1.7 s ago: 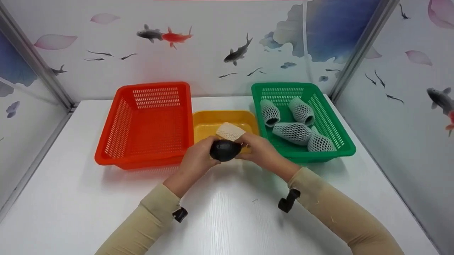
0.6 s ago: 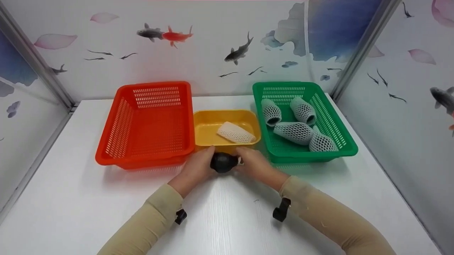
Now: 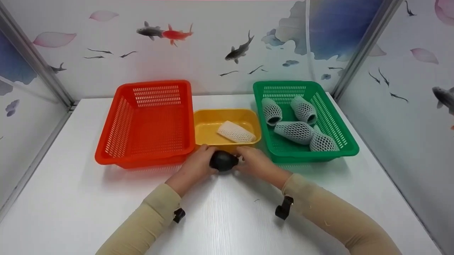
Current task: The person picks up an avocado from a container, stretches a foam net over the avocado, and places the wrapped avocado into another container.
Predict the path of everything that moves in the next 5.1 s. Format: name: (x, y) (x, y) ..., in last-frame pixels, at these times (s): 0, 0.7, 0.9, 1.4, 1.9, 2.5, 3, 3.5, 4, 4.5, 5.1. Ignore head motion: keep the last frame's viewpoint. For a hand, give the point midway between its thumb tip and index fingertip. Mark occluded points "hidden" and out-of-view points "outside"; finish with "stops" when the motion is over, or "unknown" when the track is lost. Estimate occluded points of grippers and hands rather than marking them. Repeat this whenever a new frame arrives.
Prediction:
white foam net sleeve: (236, 132) (236, 132) (236, 132) (236, 132) (230, 130) (229, 128) (229, 129) (224, 128) (230, 134) (233, 143) (230, 153)
left hand: (223, 160) (227, 158) (229, 155) (229, 145) (227, 144) (228, 144) (228, 143) (228, 139) (225, 132) (225, 141) (225, 145)
right hand: (236, 162) (237, 156) (239, 150) (241, 139) (237, 140) (239, 139) (235, 141) (237, 136) (238, 132) (242, 138) (236, 148)

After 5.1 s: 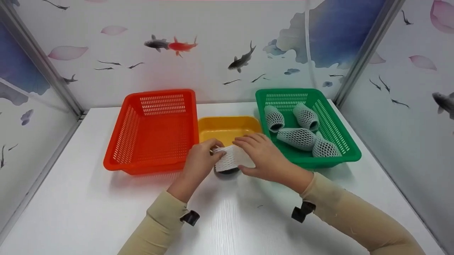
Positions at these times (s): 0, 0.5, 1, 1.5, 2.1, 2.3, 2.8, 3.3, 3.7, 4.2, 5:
dark avocado: (227, 171) (227, 171) (227, 171) (224, 163) (227, 163) (227, 163) (232, 168) (229, 158) (226, 153) (227, 155) (230, 156)
white foam net sleeve: (233, 158) (230, 161) (238, 165) (243, 170) (244, 171) (244, 170) (251, 157) (260, 151) (260, 148) (252, 150) (245, 153)
left hand: (229, 151) (230, 150) (228, 150) (231, 161) (232, 162) (234, 162) (236, 161) (231, 151) (228, 147) (231, 149) (232, 153)
right hand: (239, 154) (236, 159) (243, 163) (250, 167) (249, 167) (248, 166) (256, 155) (264, 149) (264, 148) (255, 152) (245, 154)

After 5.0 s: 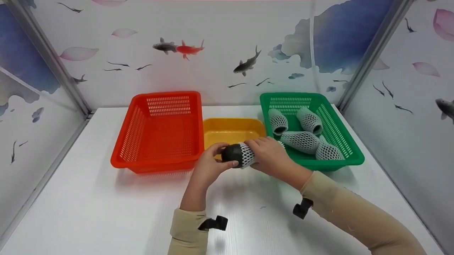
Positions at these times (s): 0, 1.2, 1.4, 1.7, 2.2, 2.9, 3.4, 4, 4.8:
dark avocado: (236, 155) (237, 157) (235, 159) (239, 160) (241, 165) (244, 167) (245, 165) (246, 164) (237, 154)
white foam net sleeve: (249, 154) (246, 157) (246, 159) (248, 160) (250, 164) (248, 165) (248, 164) (248, 163) (236, 147)
left hand: (236, 154) (240, 158) (238, 159) (240, 161) (235, 165) (238, 167) (240, 164) (232, 157) (232, 144)
right hand: (249, 155) (242, 159) (241, 161) (244, 162) (247, 166) (240, 168) (238, 167) (238, 166) (237, 161)

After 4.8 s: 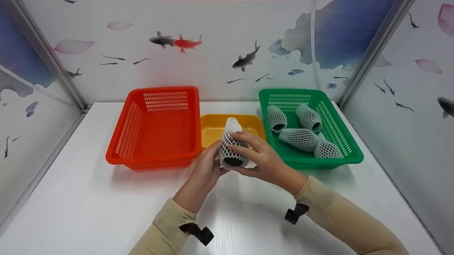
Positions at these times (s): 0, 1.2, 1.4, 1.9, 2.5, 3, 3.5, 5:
dark avocado: (234, 151) (228, 137) (231, 134) (237, 136) (238, 135) (247, 134) (267, 135) (287, 144)
white foam net sleeve: (233, 145) (227, 132) (231, 131) (237, 131) (239, 131) (247, 130) (266, 132) (286, 140)
left hand: (230, 141) (228, 131) (226, 129) (225, 130) (223, 131) (240, 137) (261, 143) (288, 160)
right hand: (234, 159) (241, 148) (245, 147) (250, 145) (251, 145) (263, 140) (273, 139) (291, 141)

